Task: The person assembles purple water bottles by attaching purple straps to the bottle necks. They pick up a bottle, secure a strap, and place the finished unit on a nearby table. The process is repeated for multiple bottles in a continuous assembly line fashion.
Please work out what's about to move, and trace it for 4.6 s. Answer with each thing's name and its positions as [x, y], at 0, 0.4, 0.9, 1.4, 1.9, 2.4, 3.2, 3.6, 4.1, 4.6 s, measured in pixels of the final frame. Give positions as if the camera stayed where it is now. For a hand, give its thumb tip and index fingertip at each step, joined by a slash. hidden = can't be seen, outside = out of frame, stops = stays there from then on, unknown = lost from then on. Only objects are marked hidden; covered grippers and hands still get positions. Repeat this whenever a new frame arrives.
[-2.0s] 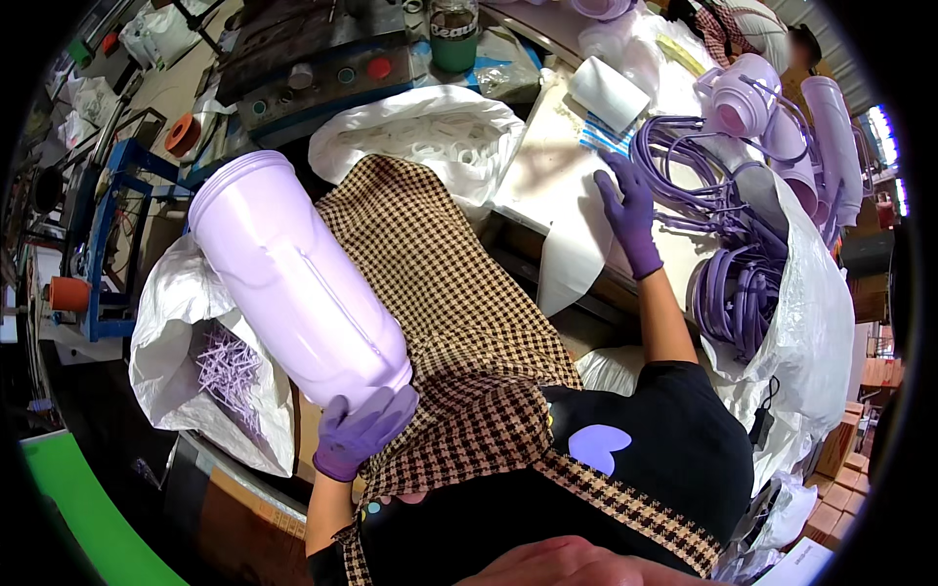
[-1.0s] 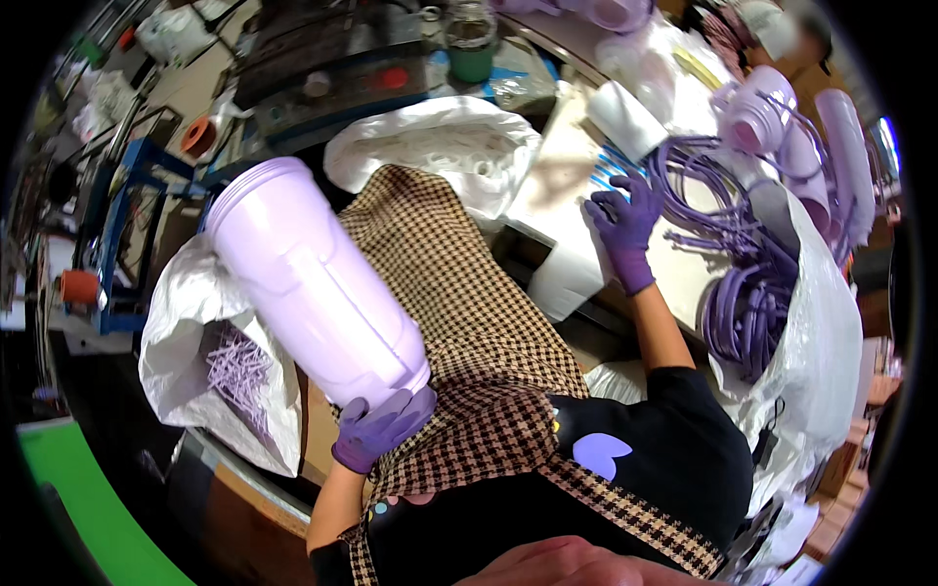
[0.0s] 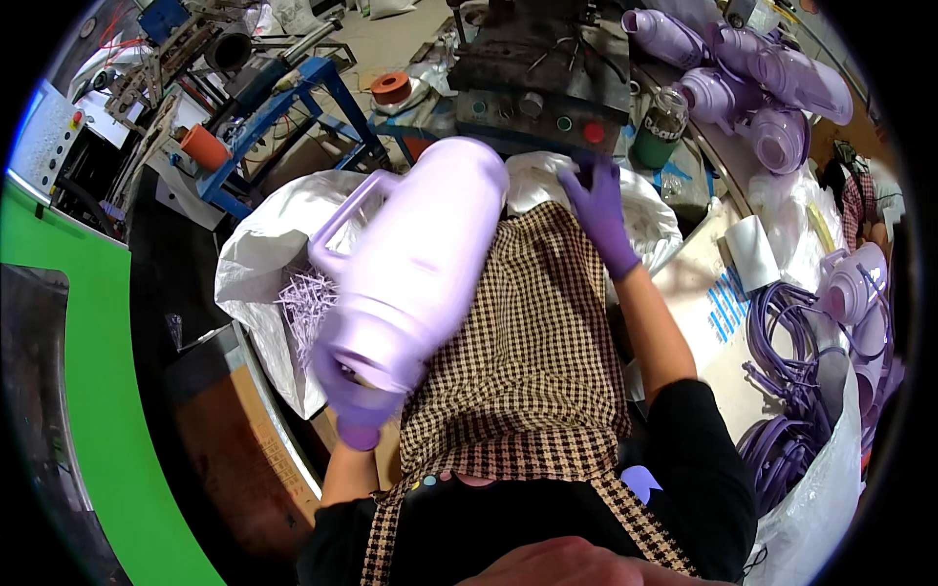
purple bottle with bear print: [416, 264] [424, 95] outside outside outside outside outside outside outside [432, 87]
curved purple strap handle: hidden hidden hidden hidden hidden [805, 310] [822, 311] [761, 312] [682, 344] [698, 282]
left hand: [411, 354]/[347, 318] [390, 226]/[371, 178] outside [532, 25]/outside [491, 209]/[488, 188] [506, 212]/[506, 203] [539, 234]/[538, 225] [534, 234]/[535, 221] outside [314, 199]/[325, 171]
right hand: [558, 175]/[579, 159] [539, 274]/[541, 265] [517, 280]/[519, 273] [532, 279]/[536, 272] [533, 276]/[536, 267] [758, 288]/[763, 277] [834, 349]/[832, 342] [710, 312]/[705, 300] [603, 358]/[607, 343] [648, 337]/[651, 328]

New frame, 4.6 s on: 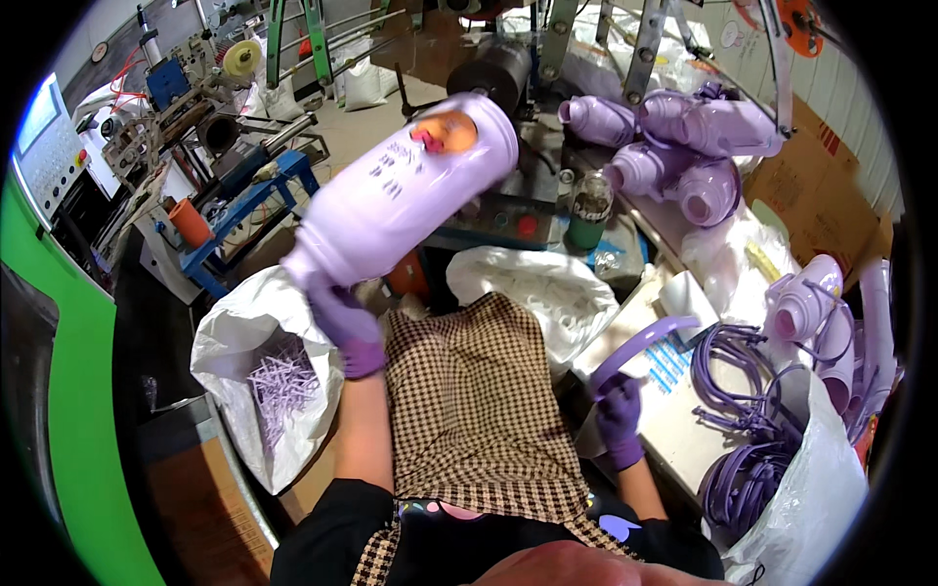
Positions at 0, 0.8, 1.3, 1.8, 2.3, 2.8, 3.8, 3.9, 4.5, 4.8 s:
purple bottle with bear print: [403, 190] [465, 380] [478, 384] [480, 375] [474, 383] [528, 380] [788, 252] [779, 254] stops
curved purple strap handle: [636, 341] [474, 186] [493, 263] [457, 202] [452, 390] [598, 342] [803, 261] [787, 272] stops
left hand: [307, 276]/[316, 253] [431, 263]/[450, 257] [452, 272]/[487, 254] [396, 255]/[437, 226] [465, 318]/[476, 301] [469, 355]/[489, 317] [481, 367]/[485, 361] [478, 368]/[481, 363] [495, 389]/[498, 383] [539, 397]/[546, 383]
right hand: [599, 396]/[599, 387] [526, 234]/[499, 220] [511, 309]/[513, 305] [554, 240]/[497, 239] [544, 229]/[484, 237] [587, 291]/[577, 268] [730, 270]/[750, 257] [728, 269]/[740, 258] [649, 317]/[648, 285] [677, 319]/[675, 301]

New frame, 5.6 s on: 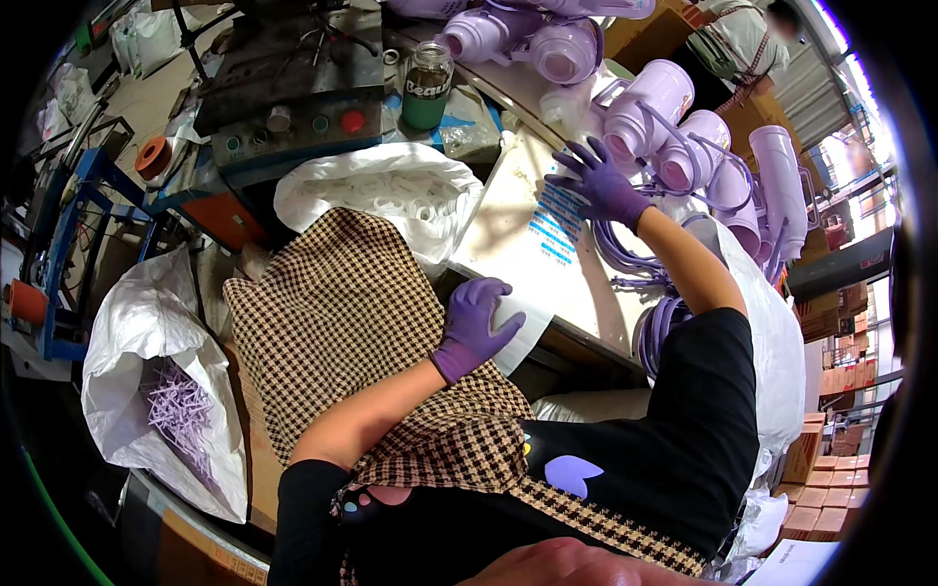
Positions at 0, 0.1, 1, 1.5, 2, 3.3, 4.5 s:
purple bottle with rabbit print: hidden hidden [207, 556] [207, 556] [207, 556] [207, 556] [159, 541]
left hand: [519, 317]/[505, 289] [511, 312]/[491, 297] [510, 347]/[512, 340] [494, 369]/[488, 357] [482, 323]/[485, 302] [239, 484]/[235, 478] [171, 531]/[160, 547]
right hand: [583, 203]/[553, 175] [593, 201]/[562, 167] [581, 170]/[595, 117] [558, 258]/[570, 226] [498, 350]/[507, 341] [496, 323]/[499, 312] [406, 346]/[385, 332]

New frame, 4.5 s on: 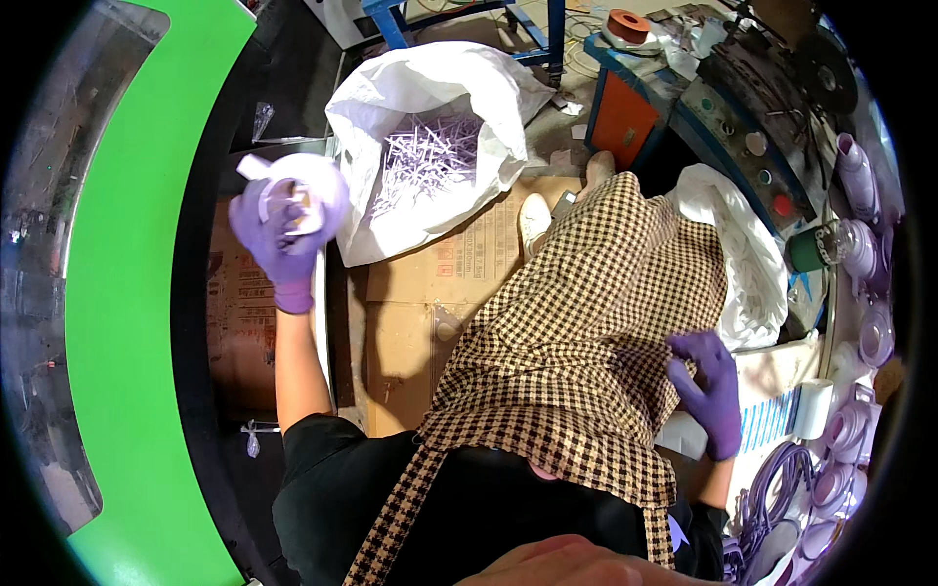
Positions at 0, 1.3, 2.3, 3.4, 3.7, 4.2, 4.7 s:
purple bottle with rabbit print: [300, 198] [497, 185] [541, 239] [583, 223] [611, 232] [631, 239] [628, 246]
small blue barcode sticker: hidden hidden hidden [757, 440] [738, 439] [775, 357] [736, 213]
left hand: [323, 208]/[298, 201] [518, 216]/[509, 182] [569, 282]/[561, 228] [578, 317]/[579, 289] [531, 366]/[539, 370] [557, 346]/[578, 372] [557, 338]/[583, 368]
right hand: [672, 365]/[676, 341] [729, 280]/[736, 275] [590, 314]/[585, 293] [659, 380]/[676, 360] [722, 436]/[738, 436] [753, 360]/[757, 350] [722, 196]/[719, 194]

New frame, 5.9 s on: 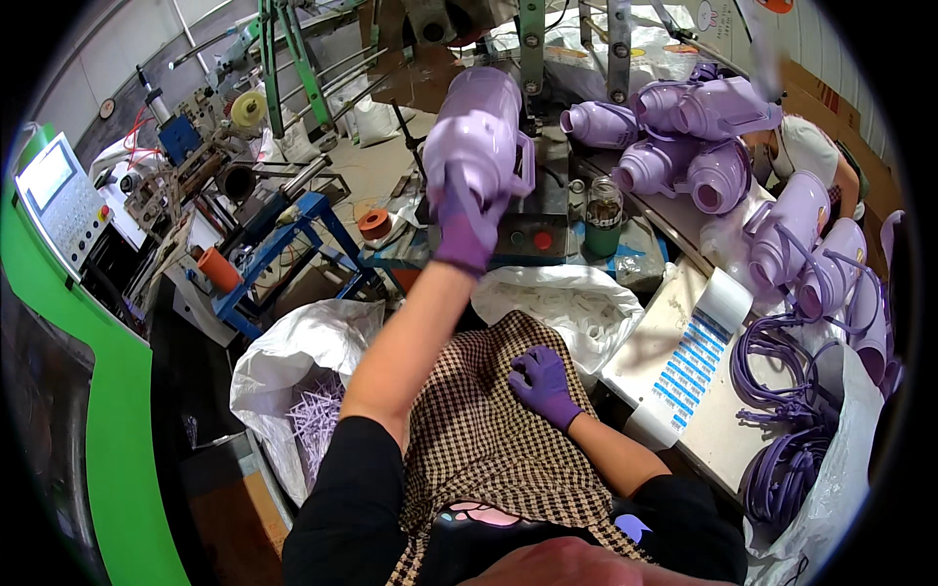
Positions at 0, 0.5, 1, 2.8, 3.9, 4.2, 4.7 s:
purple bottle with rabbit print: [478, 135] [491, 105] [480, 118] [480, 118] [411, 230] [430, 363] [462, 400]
curved purple strap handle: hidden hidden hidden [848, 281] [722, 321] [686, 254] [434, 185]
left hand: [453, 159]/[454, 162] [493, 149]/[467, 107] [497, 271]/[482, 229] [505, 322]/[503, 313] [329, 309]/[334, 287] [338, 262]/[366, 245] [429, 289]/[456, 267]
right hand: [513, 375]/[518, 367] [516, 373]/[520, 368] [511, 375]/[517, 368] [811, 368]/[827, 349] [687, 379]/[689, 365] [693, 334]/[707, 286] [505, 253]/[486, 255]

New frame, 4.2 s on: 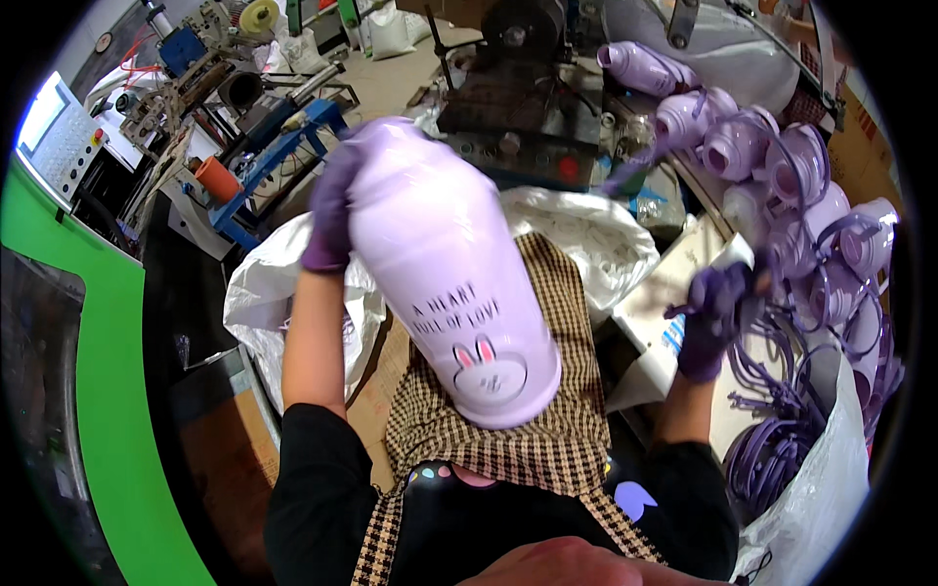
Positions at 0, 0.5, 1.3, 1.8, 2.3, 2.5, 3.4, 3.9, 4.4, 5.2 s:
purple bottle with rabbit print: [451, 274] [484, 318] [508, 316] [500, 320] [608, 306] [827, 236] [867, 402] hidden hidden hidden
curved purple strap handle: [740, 205] [486, 79] [492, 104] [489, 106] [555, 394] [827, 261] [870, 406] hidden hidden hidden
left hand: [358, 157]/[391, 141] [460, 192]/[489, 174] [430, 173]/[459, 194] [460, 208]/[463, 213] [439, 356]/[460, 312] [420, 301]/[436, 289] [493, 300]/[503, 296] [423, 275]/[440, 262] [450, 262]/[473, 257] [566, 311]/[573, 302]
right hand: [725, 288]/[743, 245] [549, 164]/[526, 165] [586, 179]/[545, 162] [571, 167]/[512, 163] [701, 243]/[696, 222] [836, 394]/[838, 356] [791, 316]/[788, 290] [565, 263]/[532, 253] [586, 265]/[555, 247] [590, 266]/[559, 251]

